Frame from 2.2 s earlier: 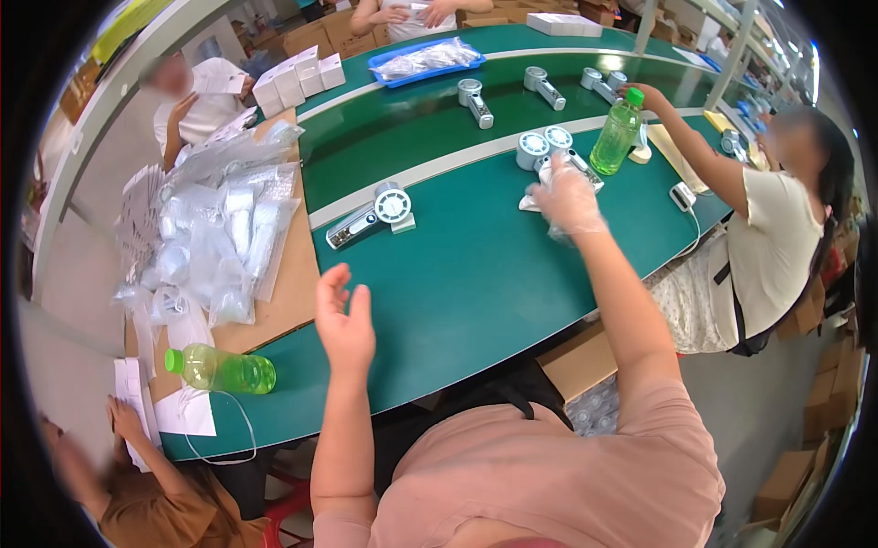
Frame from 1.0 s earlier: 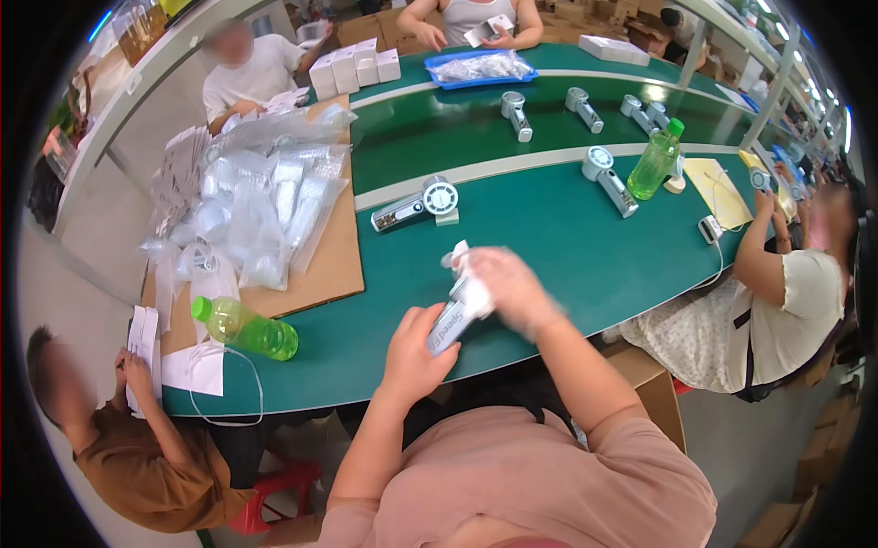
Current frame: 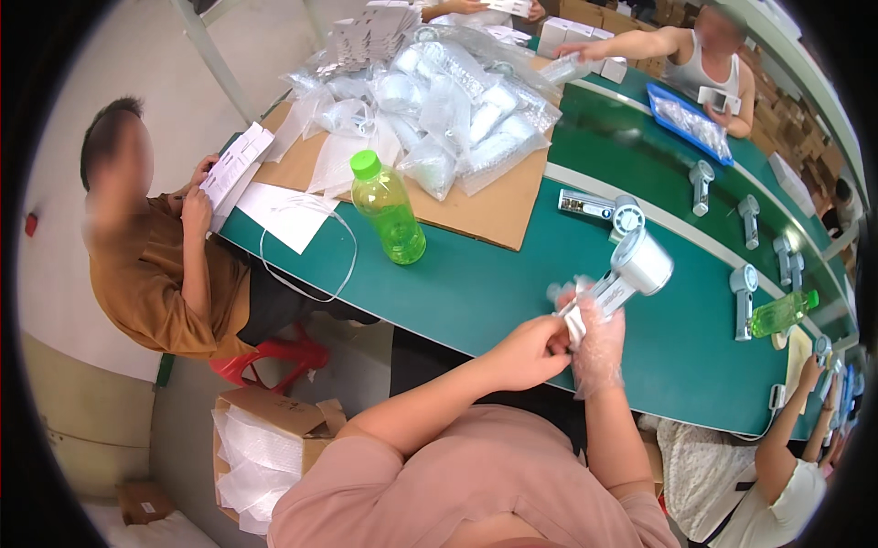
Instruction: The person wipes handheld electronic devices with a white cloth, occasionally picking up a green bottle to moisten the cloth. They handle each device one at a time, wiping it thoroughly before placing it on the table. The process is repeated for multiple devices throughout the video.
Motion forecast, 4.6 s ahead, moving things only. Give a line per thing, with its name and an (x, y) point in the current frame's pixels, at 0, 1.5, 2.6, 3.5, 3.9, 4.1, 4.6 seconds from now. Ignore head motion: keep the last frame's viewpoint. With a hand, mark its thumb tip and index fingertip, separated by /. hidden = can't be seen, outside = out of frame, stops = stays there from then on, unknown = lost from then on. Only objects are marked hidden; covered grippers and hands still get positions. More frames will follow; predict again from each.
white wiping cloth: (573, 318) (546, 338) (560, 366) (545, 382) (532, 375) (534, 369) (542, 380)
pale blue handheld fan: (623, 277) (589, 284) (550, 289) (513, 313) (502, 280) (524, 288) (538, 310)
bubble wrap bag: (340, 164) (340, 164) (452, 223) (446, 241) (469, 240) (490, 230) (524, 270)
left hand: (566, 351)/(565, 337) (352, 167)/(352, 159) (483, 279)/(482, 278) (479, 274)/(483, 273) (516, 308)/(522, 300) (511, 319)/(514, 309) (511, 317)/(515, 295)
right hand: (587, 289)/(591, 286) (553, 316)/(564, 301) (547, 333)/(551, 307) (533, 338)/(525, 335) (517, 325)/(513, 314) (538, 322)/(558, 291) (554, 340)/(548, 308)

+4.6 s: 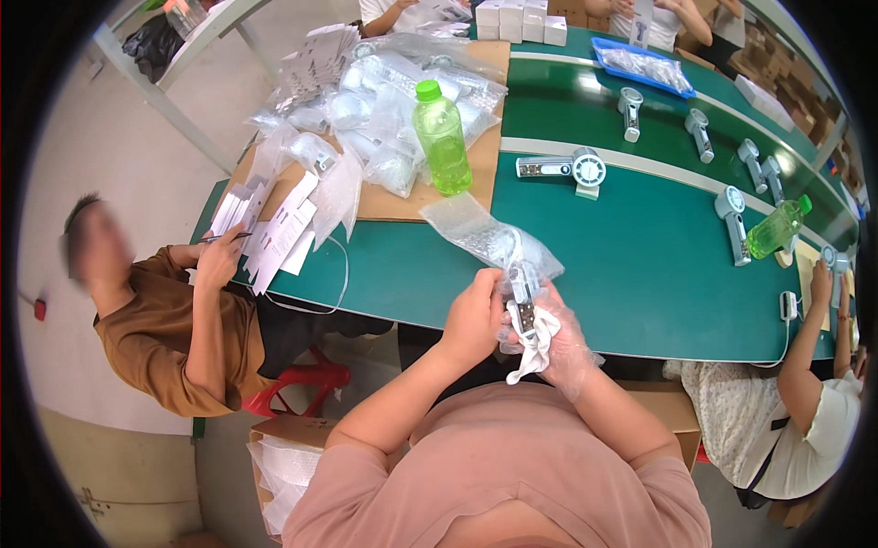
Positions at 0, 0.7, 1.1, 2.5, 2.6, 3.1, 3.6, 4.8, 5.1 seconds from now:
white wiping cloth: (535, 342) (544, 331) (559, 277) (649, 268) (650, 277) (611, 247) (653, 236) (687, 211) (654, 212)
pale blue handheld fan: (517, 277) (497, 300) (446, 248) (378, 83) stops
pale blue handheld fan: (630, 112) (630, 112) (630, 112) (630, 112) (630, 112) (630, 112) (630, 112) (614, 129) (576, 181)
bubble wrap bag: (492, 241) (471, 275) (442, 238) (381, 84) stops
bubble wrap bag: (270, 155) (270, 155) (270, 155) (264, 163) (256, 149) (328, 165) (339, 172) (349, 173) (349, 173)
left hand: (494, 289)/(492, 268) (473, 270)/(482, 266) (396, 178)/(407, 186) (271, 171)/(271, 173) (261, 155)/(266, 154) (320, 187)/(324, 189) (359, 223)/(352, 189) (577, 135)/(579, 136) (515, 212)/(520, 209)
right hand: (535, 300)/(528, 273) (518, 283)/(518, 299) (554, 230)/(532, 240) (654, 237)/(626, 226) (656, 243)/(627, 233) (624, 213)/(589, 205) (692, 216)/(656, 198) (709, 217)/(687, 193) (681, 207)/(659, 200)

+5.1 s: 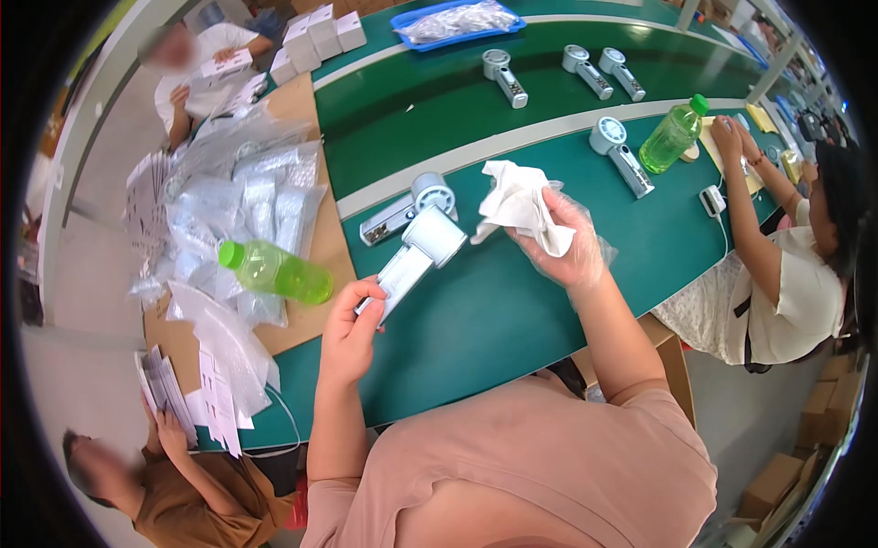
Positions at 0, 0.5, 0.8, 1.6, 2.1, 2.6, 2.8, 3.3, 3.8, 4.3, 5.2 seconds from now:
white wiping cloth: (521, 205) (482, 276) (455, 302) (466, 301) (459, 310) (477, 297) (497, 252) (479, 231) (484, 237) (488, 268) (398, 278)
green plastic bottle: (279, 271) (279, 271) (279, 271) (279, 271) (279, 271) (279, 271) (279, 271) (472, 326) (474, 324) (300, 265) (279, 271)
pale blue handheld fan: (414, 258) (384, 311) (373, 315) (373, 315) (373, 315) (373, 315) (373, 315) (373, 315) (373, 315) (373, 315) (378, 329)
left hand: (378, 301)/(382, 295) (376, 344)/(371, 319) (412, 310)/(393, 283) (438, 314)/(420, 298) (452, 295)/(462, 305) (376, 302)/(358, 277) (290, 286)/(236, 284) (475, 289)/(498, 301) (476, 282)/(499, 297) (331, 271)/(289, 247) (406, 344)/(378, 330)
right hand: (550, 187)/(523, 186) (505, 244)/(497, 240) (471, 268)/(445, 267) (487, 242)/(466, 244) (503, 218)/(505, 213) (483, 268)/(483, 258) (509, 222)/(496, 216) (514, 207)/(507, 203) (529, 213)/(513, 206) (527, 222)/(500, 220) (405, 275)/(403, 249)

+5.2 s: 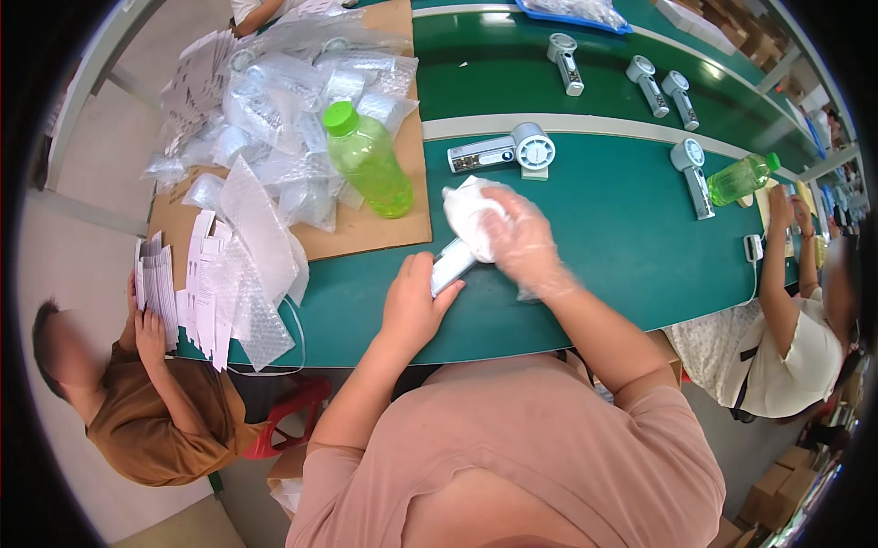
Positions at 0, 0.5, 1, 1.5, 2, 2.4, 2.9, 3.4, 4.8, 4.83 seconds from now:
white wiping cloth: (473, 215) (492, 224) (493, 271) (511, 259) (543, 255) (544, 257) (503, 279) (510, 267) (584, 244) (583, 245)
pale blue handheld fan: (458, 256) (512, 220) (497, 227) (495, 224) (528, 215) (512, 231) (461, 278) (464, 254) (535, 239) (532, 233)
bubble wrap bag: (261, 327) (261, 327) (261, 327) (242, 340) (389, 273) (382, 273) (369, 285) (378, 236) (511, 203) (513, 200)
left hand: (459, 286)/(432, 263) (491, 270)/(476, 236) (362, 301)/(360, 288) (237, 334)/(244, 330) (301, 250)/(297, 247) (449, 271)/(437, 271) (401, 283)/(404, 284) (485, 308)/(490, 299) (508, 227)/(509, 229) (509, 225)/(508, 228)
right hand: (484, 214)/(487, 189) (514, 208)/(490, 206) (488, 289)/(491, 253) (507, 265)/(508, 257) (541, 253)/(538, 247) (541, 260)/(543, 247) (494, 283)/(494, 283) (502, 276)/(495, 273) (566, 236)/(563, 223) (568, 240)/(567, 226)

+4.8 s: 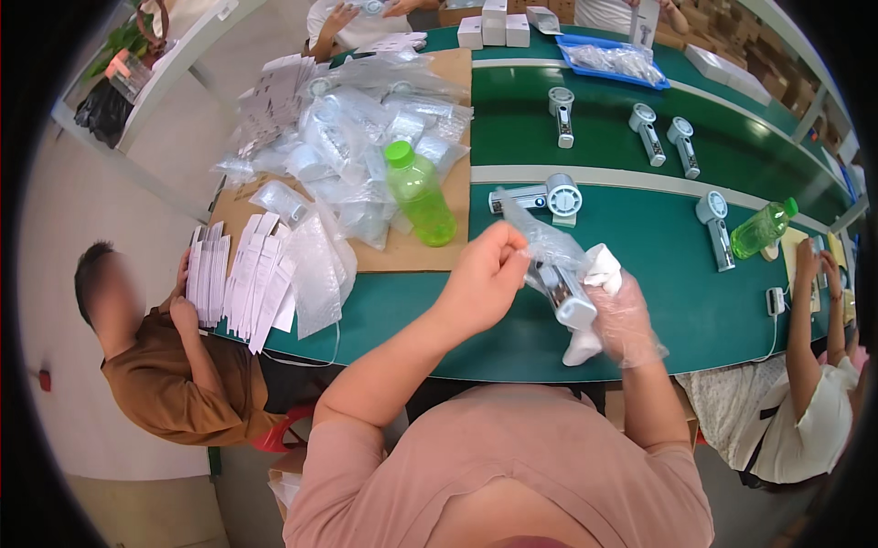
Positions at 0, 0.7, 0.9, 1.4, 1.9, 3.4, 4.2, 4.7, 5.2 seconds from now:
white wiping cloth: (598, 285) (646, 276) (631, 274) (653, 226) (648, 223) (672, 221) (659, 238) (655, 248) (640, 244)
pale blue handheld fan: (560, 277) (398, 13) (353, 93) (370, 86) (370, 86) (370, 86) (444, 82) (493, 84) (455, 77)
pale blue handheld fan: (562, 115) (562, 115) (562, 115) (562, 115) (537, 110) (640, 211) (682, 216) (682, 212) (671, 208)
bubble wrap bag: (545, 244) (393, 14) (350, 96) (368, 89) (368, 89) (368, 89) (443, 85) (493, 87) (457, 77)
left hand: (529, 259)/(529, 262) (328, 27)/(335, 25) (312, 98)/(310, 93) (493, 246)/(489, 232) (550, 145)/(542, 136) (593, 233)/(595, 208) (491, 124)/(476, 108) (502, 94)/(492, 76) (579, 114)/(565, 114)
right hand: (584, 279)/(586, 268) (667, 245)/(656, 236) (661, 244)/(647, 236) (708, 226)/(672, 198) (713, 231)/(669, 190) (687, 233)/(678, 212) (680, 231)/(666, 220) (679, 240)/(663, 226) (665, 237)/(651, 230)

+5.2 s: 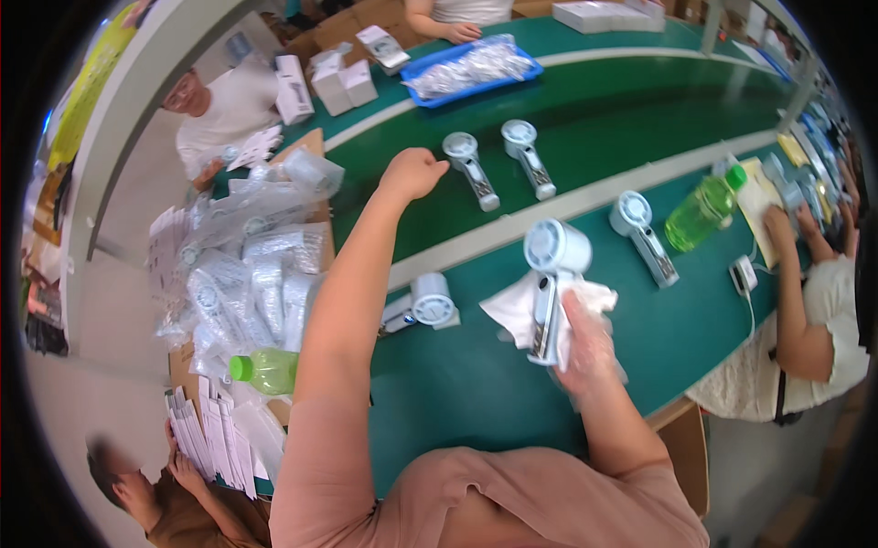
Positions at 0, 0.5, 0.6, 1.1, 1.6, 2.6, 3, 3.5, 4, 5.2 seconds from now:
white wiping cloth: (542, 310) (520, 309) (506, 322) (476, 399) (467, 423) (426, 447) (413, 455) (408, 451) (395, 445) (424, 415)
pale blue handheld fan: (551, 285) (528, 304) (508, 332) (429, 371) (397, 409) (345, 462) (337, 475) (334, 472) (321, 465) (262, 462)
bubble wrap bag: (261, 432) (261, 432) (261, 432) (261, 432) (261, 448) (300, 433) (288, 415) (287, 429) (270, 441) (258, 443)
left hand: (437, 165)/(424, 169) (512, 362)/(493, 359) (502, 377)/(489, 374) (366, 443)/(362, 438) (278, 464)/(273, 460) (336, 439)/(338, 439) (327, 430)/(327, 430) (319, 452)/(320, 452) (346, 470)/(339, 471) (194, 436)/(209, 441)
right hand: (569, 291)/(552, 284) (518, 303)/(514, 282) (524, 303)/(509, 286) (461, 397)/(471, 367) (456, 435)/(463, 396) (399, 453)/(411, 425) (390, 469)/(403, 443) (382, 464)/(395, 431) (375, 453)/(377, 444) (421, 410)/(417, 383)

